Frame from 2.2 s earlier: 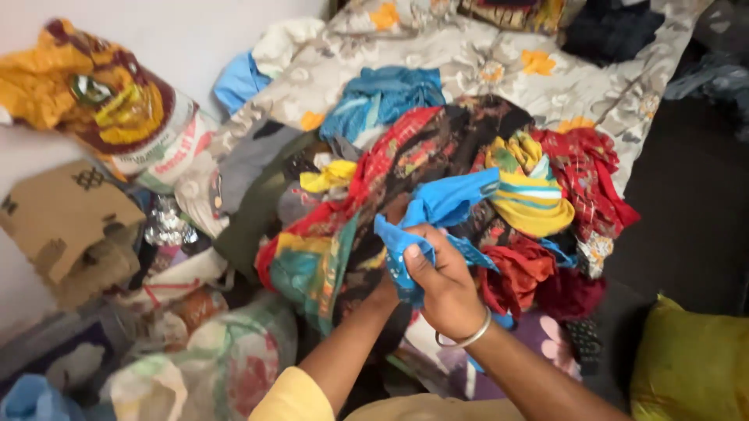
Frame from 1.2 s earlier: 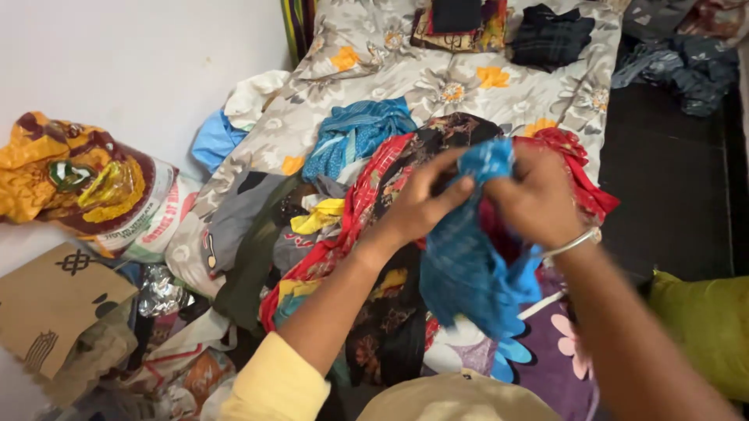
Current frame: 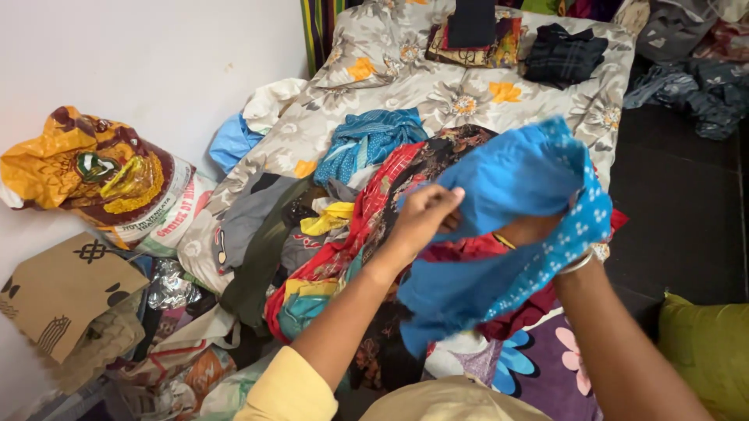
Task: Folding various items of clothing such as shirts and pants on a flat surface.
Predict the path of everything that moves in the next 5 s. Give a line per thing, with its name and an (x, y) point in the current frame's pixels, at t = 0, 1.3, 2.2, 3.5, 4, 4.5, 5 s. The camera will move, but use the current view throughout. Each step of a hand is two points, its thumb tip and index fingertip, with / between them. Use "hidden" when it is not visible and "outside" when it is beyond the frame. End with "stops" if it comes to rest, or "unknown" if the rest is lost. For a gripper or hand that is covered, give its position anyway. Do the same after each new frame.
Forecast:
blue patterned blouse with pale teal sleeves: (515, 222) (458, 280) (478, 239) (433, 262) (487, 263) (463, 259) (483, 263)
left hand: (468, 204)/(465, 216) (446, 232)/(442, 238) (488, 258)/(483, 262) (451, 240)/(465, 221) (451, 297)/(451, 283) (458, 248)/(458, 233) (442, 270)/(428, 269)
right hand: (525, 199)/(508, 175) (519, 227)/(517, 229) (509, 221)/(499, 206) (476, 242)/(466, 243) (553, 200)/(546, 218) (502, 240)/(480, 237) (528, 220)/(522, 191)

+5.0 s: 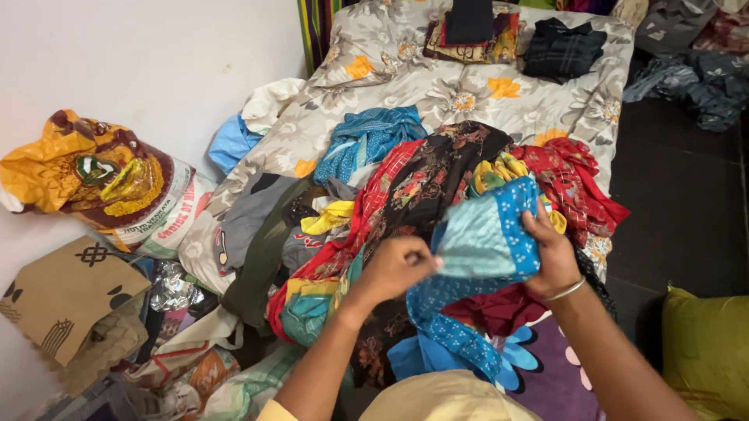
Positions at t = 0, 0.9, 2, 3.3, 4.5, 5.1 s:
blue patterned blouse with pale teal sleeves: (480, 257) (462, 264) (401, 220) (416, 240) (470, 291) (473, 294)
left hand: (440, 265)/(426, 264) (451, 229)/(448, 215) (310, 54)/(317, 51) (311, 146)/(314, 145) (479, 254)/(467, 258) (481, 282)/(457, 271)
right hand: (523, 214)/(517, 186) (523, 213)/(515, 203) (478, 336)/(479, 335) (479, 318)/(481, 308) (522, 244)/(492, 230) (506, 243)/(512, 235)

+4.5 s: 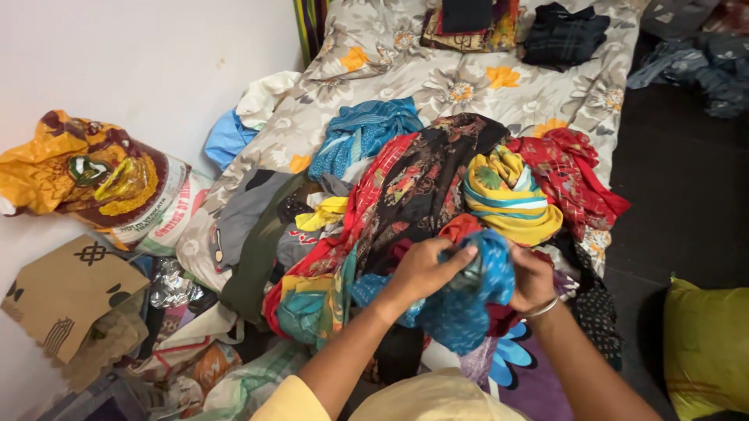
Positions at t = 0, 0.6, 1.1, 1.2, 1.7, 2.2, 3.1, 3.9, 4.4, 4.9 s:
blue patterned blouse with pale teal sleeves: (463, 292) (467, 295) (476, 296) (476, 296) (459, 313) (459, 297) (465, 305) (464, 261) (458, 293) (484, 291)
left hand: (472, 255)/(461, 259) (475, 283)/(451, 272) (483, 273)/(462, 267) (485, 278)/(466, 264) (459, 267)/(468, 273) (434, 251)/(442, 256) (449, 274)/(440, 273) (435, 225)/(429, 224) (461, 219)/(455, 211) (486, 263)/(469, 236)
right hand: (518, 244)/(488, 229) (501, 242)/(508, 234) (521, 247)/(505, 232) (521, 250)/(504, 234) (487, 272)/(483, 262) (508, 254)/(493, 264) (499, 283)/(494, 273) (530, 200)/(545, 198) (478, 234)/(480, 207) (543, 210)/(529, 194)

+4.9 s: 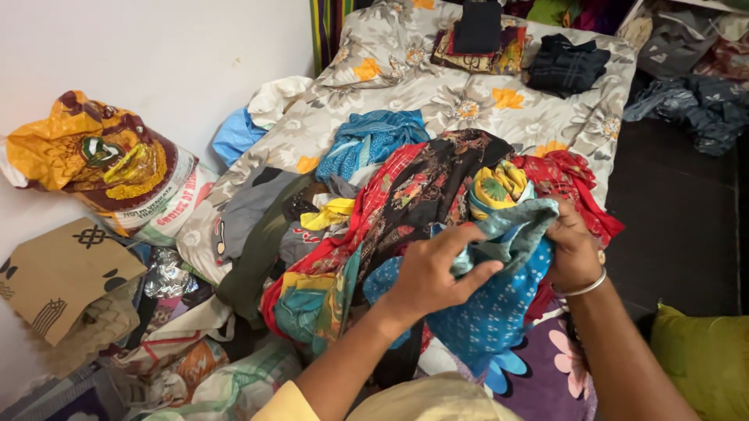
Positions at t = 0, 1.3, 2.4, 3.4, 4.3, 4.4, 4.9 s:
blue patterned blouse with pale teal sleeves: (489, 292) (483, 307) (450, 302) (450, 217) (442, 226) (447, 223) (451, 231)
left hand: (495, 262)/(481, 236) (483, 303)/(489, 296) (380, 260)/(365, 227) (265, 158)/(256, 158) (405, 181)/(406, 173) (412, 187)/(415, 178) (422, 194)/(409, 192)
right hand: (548, 220)/(535, 205) (538, 227)/(529, 229) (532, 245)/(548, 228) (645, 193)/(649, 200) (488, 200)/(479, 189) (481, 201)/(470, 190) (468, 201)/(452, 188)

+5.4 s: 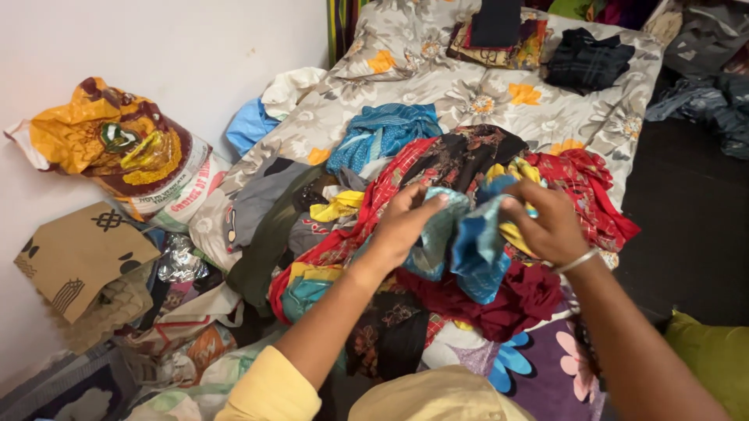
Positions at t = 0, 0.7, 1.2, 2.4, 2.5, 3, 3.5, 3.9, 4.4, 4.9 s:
blue patterned blouse with pale teal sleeves: (466, 240) (463, 255) (467, 265) (454, 252) (454, 256) (456, 214) (528, 73) (513, 246) (483, 289) (469, 296)
left hand: (444, 202)/(441, 198) (441, 218)/(447, 198) (444, 196)/(449, 189) (407, 181)/(411, 179) (407, 182)/(414, 183) (406, 129)/(402, 131) outside (443, 295)/(456, 285) (420, 366)/(426, 359) (461, 265)/(447, 261)
right hand: (505, 202)/(508, 199) (471, 205)/(467, 206) (470, 186)/(473, 190) (491, 236)/(491, 220) (491, 242)/(491, 226) (511, 187)/(511, 171) (622, 19)/(619, 3) (526, 318)/(522, 296) (525, 278)/(526, 278) (504, 267)/(505, 273)

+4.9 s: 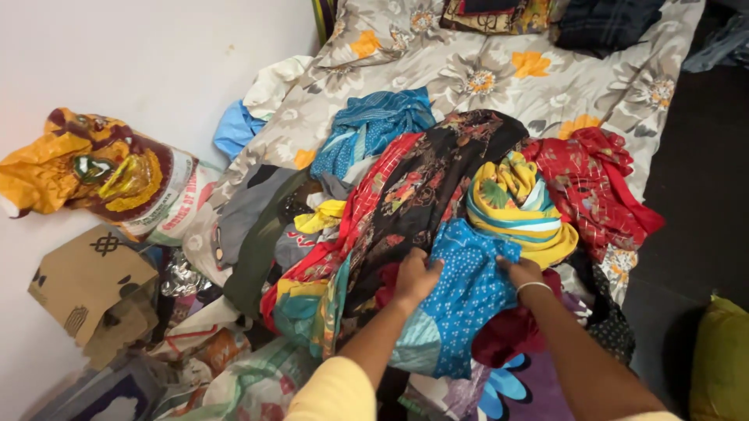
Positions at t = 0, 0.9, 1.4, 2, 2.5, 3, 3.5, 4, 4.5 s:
blue patterned blouse with pale teal sleeves: (459, 292) (468, 306) (454, 303) (494, 123) (476, 252) (468, 299) (463, 306) (474, 319) (459, 310)
left hand: (443, 263)/(430, 259) (434, 281)/(450, 267) (410, 303)/(407, 277) (445, 107)/(444, 85) (429, 292)/(452, 273) (434, 275)/(428, 267) (446, 253)/(445, 248) (493, 290)/(502, 279) (441, 241)/(437, 241)
right hand: (498, 257)/(502, 261) (507, 293)/(494, 271) (482, 313)/(479, 295) (543, 101)/(542, 88) (515, 318)/(511, 300) (504, 378)/(493, 359) (494, 382)/(486, 364) stops

